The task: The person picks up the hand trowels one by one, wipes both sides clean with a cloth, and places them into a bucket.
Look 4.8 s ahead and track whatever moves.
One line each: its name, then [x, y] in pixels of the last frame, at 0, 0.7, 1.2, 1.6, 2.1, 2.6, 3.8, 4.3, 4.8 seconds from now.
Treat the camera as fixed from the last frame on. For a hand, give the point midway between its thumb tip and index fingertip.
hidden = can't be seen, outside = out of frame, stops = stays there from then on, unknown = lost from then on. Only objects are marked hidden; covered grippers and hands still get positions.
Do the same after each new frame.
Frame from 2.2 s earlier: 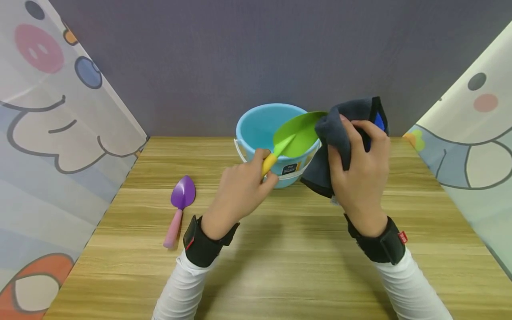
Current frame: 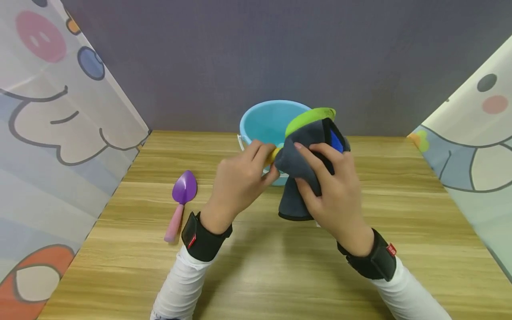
green trowel with yellow handle: [294, 130] [309, 126] [311, 127] [313, 126] [315, 125] [314, 126] [309, 157] stops
dark gray and blue cloth: [309, 164] [315, 168] [317, 167] [320, 166] [321, 166] [323, 164] [338, 155] [344, 151] [352, 146]
left hand: [272, 156] [283, 162] stops
right hand: [299, 161] [304, 168] [307, 165] [310, 163] [313, 160] [315, 158] [340, 148] [350, 142] [359, 137]

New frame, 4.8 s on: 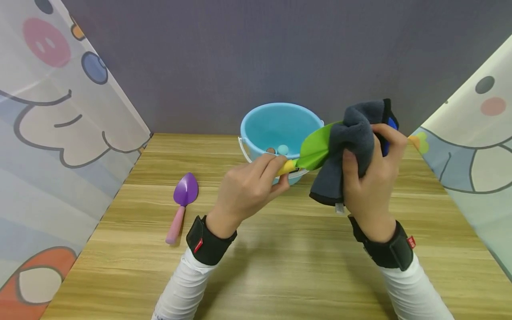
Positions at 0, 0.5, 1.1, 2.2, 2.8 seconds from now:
green trowel with yellow handle: [309, 156] [304, 152] [298, 145] [272, 127] [271, 124]
dark gray and blue cloth: [350, 147] [354, 145] [354, 145] [348, 147] [340, 151]
left hand: [281, 165] [279, 162] [272, 158] [252, 139] [258, 125]
right hand: [357, 138] [361, 133] [359, 131] [353, 128] [340, 142]

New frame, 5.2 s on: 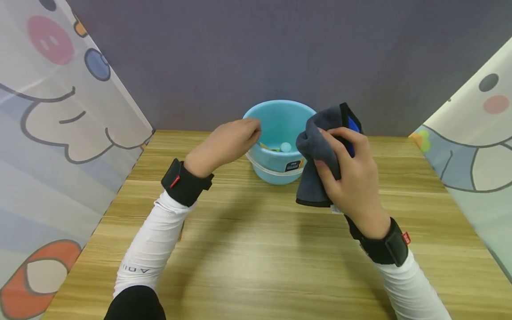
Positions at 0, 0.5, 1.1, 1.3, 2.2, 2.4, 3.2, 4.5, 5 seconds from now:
purple trowel with pink handle: [181, 231] [181, 231] [184, 201] [189, 201] [209, 176] [214, 171] [257, 143] [306, 120] [310, 119]
dark gray and blue cloth: [325, 153] [322, 155] [315, 157] [314, 158] [297, 166] [296, 167] [305, 165] [303, 164] [308, 160]
left hand: [253, 137] [192, 173] [177, 211] [181, 211] [202, 189] [207, 182] [248, 162] [278, 168] [280, 170]
right hand: [320, 144] [315, 147] [310, 150] [307, 151] [288, 165] [287, 166] [298, 165] [296, 159] [300, 156]

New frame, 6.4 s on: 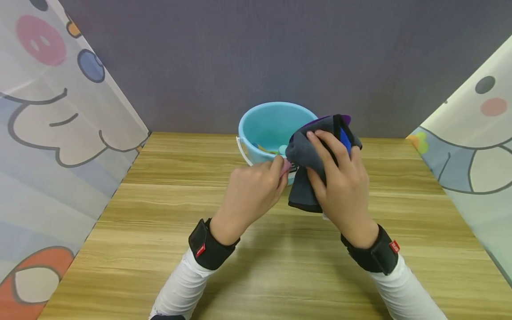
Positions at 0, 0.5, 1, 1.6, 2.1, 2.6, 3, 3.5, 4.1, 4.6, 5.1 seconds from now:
purple trowel with pink handle: [288, 164] [290, 158] [293, 154] [294, 154] [293, 153] [289, 149] [282, 146] [280, 145] [279, 145] [284, 148] hidden
dark gray and blue cloth: [318, 158] [323, 156] [330, 152] [336, 149] [343, 146] [344, 146] [345, 145] [351, 143] [360, 142] [320, 158] [305, 158]
left hand: [281, 171] [281, 172] [280, 172] [280, 174] [276, 172] [272, 168] [268, 161] [267, 162] [265, 159] [269, 158] [271, 161]
right hand: [310, 148] [315, 144] [324, 139] [333, 134] [342, 129] [344, 127] [346, 126] [352, 126] [362, 132] [314, 158] [296, 160]

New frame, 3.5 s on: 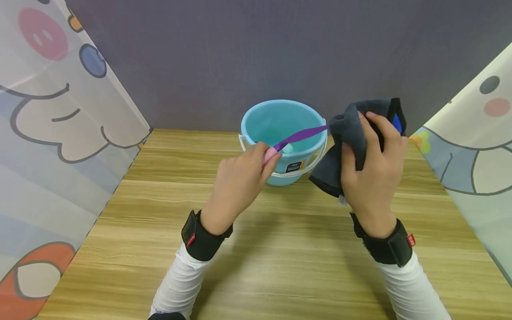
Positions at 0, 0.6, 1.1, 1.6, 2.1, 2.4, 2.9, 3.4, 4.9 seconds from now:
purple trowel with pink handle: [283, 143] [283, 143] [288, 146] hidden hidden hidden [281, 167] [288, 164] [303, 160]
dark gray and blue cloth: [355, 142] [365, 141] [324, 157] [309, 156] [312, 158] [313, 158] [318, 158] [325, 157] [339, 151]
left hand: [270, 160] [268, 157] [272, 156] [274, 159] [279, 161] [281, 162] [282, 163] [286, 165] [290, 165]
right hand: [357, 124] [368, 131] [318, 156] [300, 158] [301, 158] [303, 159] [308, 157] [314, 153] [336, 143]

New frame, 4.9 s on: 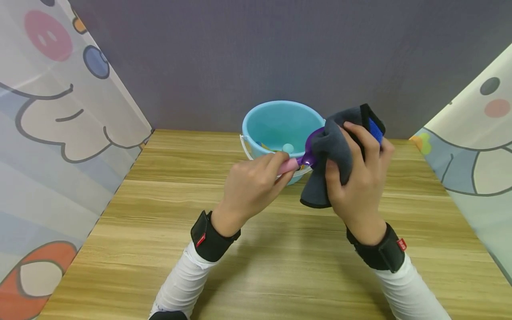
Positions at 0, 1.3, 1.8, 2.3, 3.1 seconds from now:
purple trowel with pink handle: [304, 160] [303, 157] [279, 134] [280, 125] hidden
dark gray and blue cloth: [339, 150] [357, 144] [365, 141] [358, 144] hidden
left hand: [291, 164] [284, 165] [260, 146] [270, 128] unknown
right hand: [336, 143] [366, 130] [373, 125] [362, 131] unknown

